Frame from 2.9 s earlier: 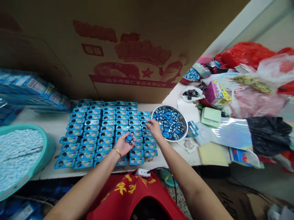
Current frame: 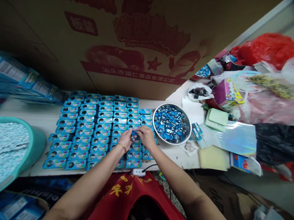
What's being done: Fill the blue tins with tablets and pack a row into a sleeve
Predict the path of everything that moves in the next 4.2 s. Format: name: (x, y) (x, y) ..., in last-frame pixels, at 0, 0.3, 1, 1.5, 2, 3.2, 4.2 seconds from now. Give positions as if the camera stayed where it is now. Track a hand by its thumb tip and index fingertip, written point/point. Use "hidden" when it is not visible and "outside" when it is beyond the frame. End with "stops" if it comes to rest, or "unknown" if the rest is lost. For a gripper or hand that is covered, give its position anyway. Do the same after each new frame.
handful of round blue caps: (133, 134) (130, 135) (129, 140) (129, 141) hidden hidden hidden
handful of round blue caps: hidden hidden hidden hidden hidden (177, 126) (130, 144)
round blue cap: (136, 131) (143, 118) stops
left hand: (133, 128)/(134, 130) (130, 129)/(132, 131) (132, 132)/(135, 133) (126, 130)/(133, 131) (121, 131)/(127, 132) (141, 129)/(145, 131) (131, 136)/(137, 136)
right hand: (139, 129)/(136, 128) (144, 122)/(145, 118) (145, 128)/(145, 127) (143, 129)/(143, 124) (146, 134)/(146, 131) (174, 123)/(175, 122) (140, 147)/(133, 143)

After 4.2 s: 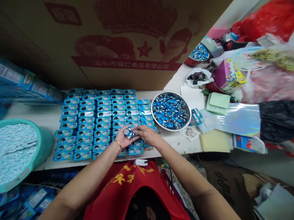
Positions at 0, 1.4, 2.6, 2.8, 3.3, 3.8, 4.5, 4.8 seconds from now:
handful of round blue caps: (129, 133) (127, 141) (126, 140) (128, 139) (128, 142) (125, 146) (111, 150) (110, 150)
left hand: (130, 126)/(136, 126) (129, 134)/(135, 132) (128, 131)/(131, 133) (129, 130)/(131, 134) (131, 132)/(133, 136) (126, 133)/(131, 138) (113, 138)/(117, 143) (112, 142)/(117, 141)
right hand: (138, 135)/(131, 132) (146, 136)/(145, 130) (143, 130)/(144, 125) (130, 139)/(130, 134) (150, 141)/(149, 138) (144, 142)/(145, 136) (133, 150)/(133, 148) (132, 151)/(133, 143)

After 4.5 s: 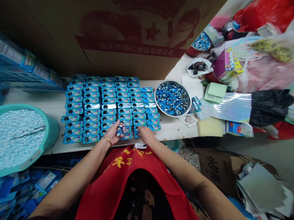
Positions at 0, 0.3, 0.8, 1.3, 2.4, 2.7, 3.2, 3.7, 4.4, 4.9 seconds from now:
handful of round blue caps: (119, 131) (119, 131) (125, 133) (121, 133) (122, 131) (118, 130) (122, 129) (118, 128) (120, 127) (118, 125)
round blue cap: hidden hidden (129, 126) (139, 123) hidden hidden hidden hidden hidden hidden
left hand: (121, 121)/(124, 125) (121, 123)/(125, 124) (127, 127)/(130, 128) (123, 126)/(127, 125) (123, 122)/(125, 125) (120, 123)/(123, 123) (126, 125)/(126, 121) (119, 124)/(121, 120) (122, 120)/(124, 119) (116, 117)/(121, 118)
right hand: (139, 133)/(138, 131) (138, 134)/(138, 127) (129, 128)/(126, 127) (138, 123)/(137, 122) (132, 121)/(130, 120) (136, 122)/(137, 118) (125, 122)/(126, 123) (135, 117)/(138, 111) (133, 112)/(133, 112) (132, 111)/(133, 106)

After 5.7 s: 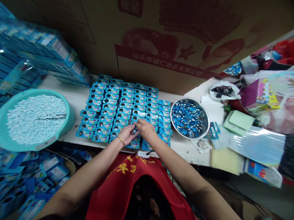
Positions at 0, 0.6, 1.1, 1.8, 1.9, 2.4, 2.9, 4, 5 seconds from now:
handful of round blue caps: (134, 131) (130, 129) (130, 130) (129, 129) (129, 128) (131, 125) (132, 122) hidden (128, 118)
left hand: (135, 125)/(135, 125) (131, 122)/(131, 125) (133, 124)/(132, 124) (130, 123)/(132, 122) (128, 121)/(132, 121) (125, 117)/(132, 118) (132, 119)/(133, 116) (133, 118)/(130, 118) (122, 110)/(128, 110)
right hand: (137, 127)/(133, 124) (150, 115)/(150, 112) (148, 116)/(149, 111) (148, 110)/(149, 105) (148, 110)/(150, 105) (130, 130)/(127, 128) (146, 108)/(141, 108) (136, 112)/(136, 108) (141, 102)/(140, 99)

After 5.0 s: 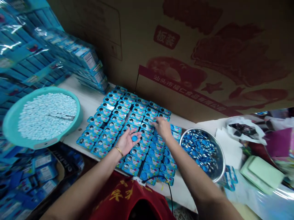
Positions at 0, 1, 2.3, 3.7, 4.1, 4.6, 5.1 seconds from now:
handful of round blue caps: hidden hidden (146, 141) (135, 128) (134, 131) (121, 132) (127, 128)
left hand: (130, 127)/(136, 129) (134, 135)/(137, 133) (149, 132)/(150, 133) (139, 120)/(138, 122) (139, 123)/(138, 125) (126, 122)/(126, 126) (130, 123)/(131, 121)
right hand: (151, 122)/(151, 118) (164, 115)/(165, 111) (150, 138)/(146, 135) (157, 109)/(159, 106) (140, 129)/(136, 127) (150, 103)/(152, 102) (141, 110)/(142, 107)

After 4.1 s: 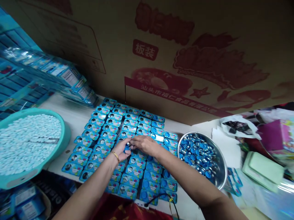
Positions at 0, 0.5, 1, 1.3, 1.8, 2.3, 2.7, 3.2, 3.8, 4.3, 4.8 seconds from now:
handful of round blue caps: (128, 148) (113, 152) (120, 146) (126, 152) (117, 150) (121, 151) (121, 152) (116, 154) (118, 158) (113, 161) (109, 176)
left hand: (133, 138)/(132, 140) (117, 140)/(118, 143) (122, 141)/(124, 137) (128, 142)/(130, 141) (117, 143)/(121, 137) (121, 142)/(126, 138) (122, 147)/(125, 141) (117, 149)/(120, 144) (121, 147)/(124, 144) (118, 151)/(121, 145) (112, 161)/(120, 157)
right hand: (133, 146)/(130, 143) (143, 113)/(145, 111) (134, 123)/(134, 120) (133, 137)/(131, 137) (141, 121)/(143, 114) (123, 154)/(121, 148) (139, 129)/(136, 129) (140, 127)/(141, 120) (130, 145)/(127, 145) (140, 132)/(140, 127) (140, 134)/(139, 129)

